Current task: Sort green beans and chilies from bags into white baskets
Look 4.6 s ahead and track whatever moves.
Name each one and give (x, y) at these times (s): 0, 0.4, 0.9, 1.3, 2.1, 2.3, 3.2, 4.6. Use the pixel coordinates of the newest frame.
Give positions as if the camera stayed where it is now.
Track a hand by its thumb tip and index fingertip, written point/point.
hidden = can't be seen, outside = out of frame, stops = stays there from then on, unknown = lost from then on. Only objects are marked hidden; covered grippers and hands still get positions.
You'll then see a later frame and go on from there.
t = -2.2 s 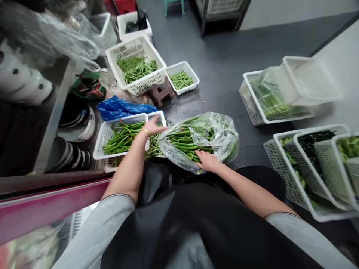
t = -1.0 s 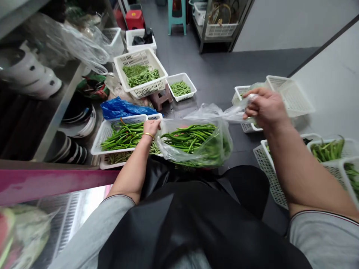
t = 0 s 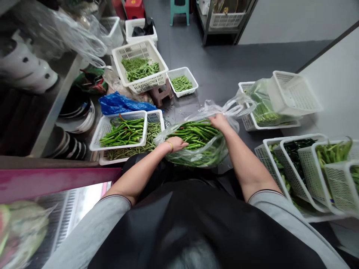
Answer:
bunch of green chilies: hidden hidden (192, 149) (198, 181) (192, 175) (187, 135) (186, 139) (183, 136)
left hand: (189, 146)/(184, 152) (188, 139)/(188, 137) (190, 153)/(189, 153) (197, 186)/(188, 184) (188, 171)/(189, 173) (190, 141)/(187, 146) (189, 147)/(187, 146) (186, 143)/(183, 143)
right hand: (207, 122)/(209, 120) (211, 156)/(212, 156) (194, 155)/(199, 157) (197, 187)/(207, 196) (209, 156)/(207, 155) (206, 151)/(204, 151) (196, 151)/(198, 151) (198, 153)/(204, 158)

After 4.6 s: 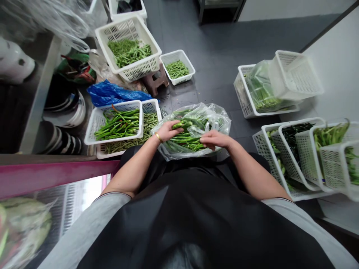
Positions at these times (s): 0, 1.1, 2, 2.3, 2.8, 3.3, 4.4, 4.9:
bunch of green chilies: (181, 125) (184, 130) (185, 137) (182, 131) (186, 134) (177, 127) (188, 132) (197, 126)
left hand: (185, 132)/(182, 131) (188, 135)/(183, 135) (183, 142)/(185, 142) (179, 141)/(183, 135) (181, 137)/(186, 134) (182, 134)/(181, 129) (185, 138)/(186, 132) (199, 132)/(201, 126)
right hand: (197, 141)/(204, 146) (201, 137)/(201, 136) (197, 141)/(198, 139) (206, 131)/(205, 131) (193, 134)/(197, 139) (198, 140)/(195, 140) (206, 144)/(203, 142) (195, 135)/(197, 136)

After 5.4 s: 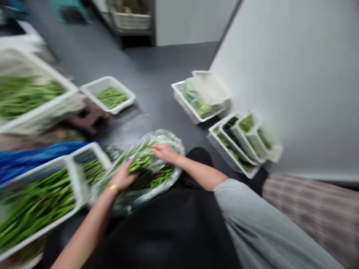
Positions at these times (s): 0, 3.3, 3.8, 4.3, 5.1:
clear plastic bag of green chilies: (140, 170) hidden hidden (127, 143) (127, 143)
bunch of green chilies: (139, 161) (116, 163) hidden hidden (111, 166)
left hand: (135, 175)/(136, 166) (130, 166)/(127, 163) unknown

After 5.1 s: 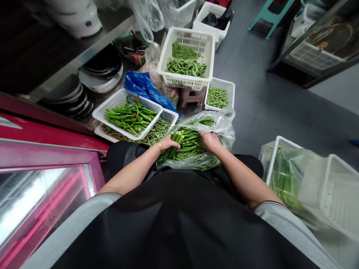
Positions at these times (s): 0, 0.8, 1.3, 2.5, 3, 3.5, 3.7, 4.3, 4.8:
bunch of green chilies: (173, 143) (186, 142) (181, 138) hidden (124, 106) (127, 114) stops
left hand: (181, 149)/(180, 145) (190, 154)/(192, 146) (186, 147)/(188, 140) unknown
right hand: (202, 139)/(200, 136) (215, 136)/(211, 147) (205, 148)/(205, 148) (196, 155)/(195, 154) (198, 153)/(199, 152) (196, 152)/(196, 152) (192, 154)/(192, 151) (202, 141)/(204, 144) (206, 146)/(208, 147)

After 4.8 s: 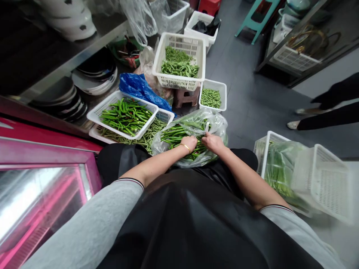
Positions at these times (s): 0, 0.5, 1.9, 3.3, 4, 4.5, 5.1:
bunch of green chilies: (196, 142) (186, 123) (167, 131) (157, 136) (178, 146) (167, 119) (164, 115)
left hand: (196, 144)/(195, 144) (192, 128)/(194, 127) (181, 128)/(175, 132) (173, 131)/(173, 134) (187, 152)/(184, 151) (174, 125)/(171, 119) (168, 118)/(169, 118)
right hand: (203, 141)/(205, 142) (201, 143)/(203, 142) (192, 145)/(193, 144) (202, 147)/(201, 145) (189, 147)/(193, 154) (203, 125)/(206, 119) (189, 133)/(195, 127)

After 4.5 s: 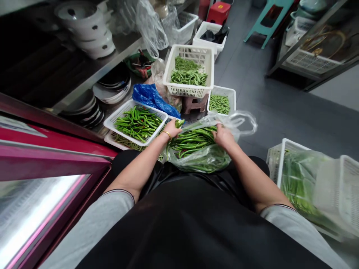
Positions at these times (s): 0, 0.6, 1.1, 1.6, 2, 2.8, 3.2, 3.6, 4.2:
bunch of green chilies: (177, 126) (174, 123) (180, 116) (165, 150) (173, 148) (176, 150) (174, 146) (179, 156) (184, 141)
left hand: (183, 132)/(181, 126) (178, 126)/(179, 126) (184, 118)/(184, 116) (179, 147)/(172, 149) (178, 134)/(175, 137) (182, 134)/(184, 136) (190, 139)/(190, 138) (195, 159)/(194, 155) (197, 146)/(195, 138)
right hand: (212, 133)/(216, 127) (198, 140)/(204, 134) (201, 158)/(203, 141) (207, 146)/(210, 143) (211, 148)/(212, 150) (214, 153)/(208, 142) (197, 155)/(196, 158) (200, 139)/(204, 141) (202, 133)/(201, 133)

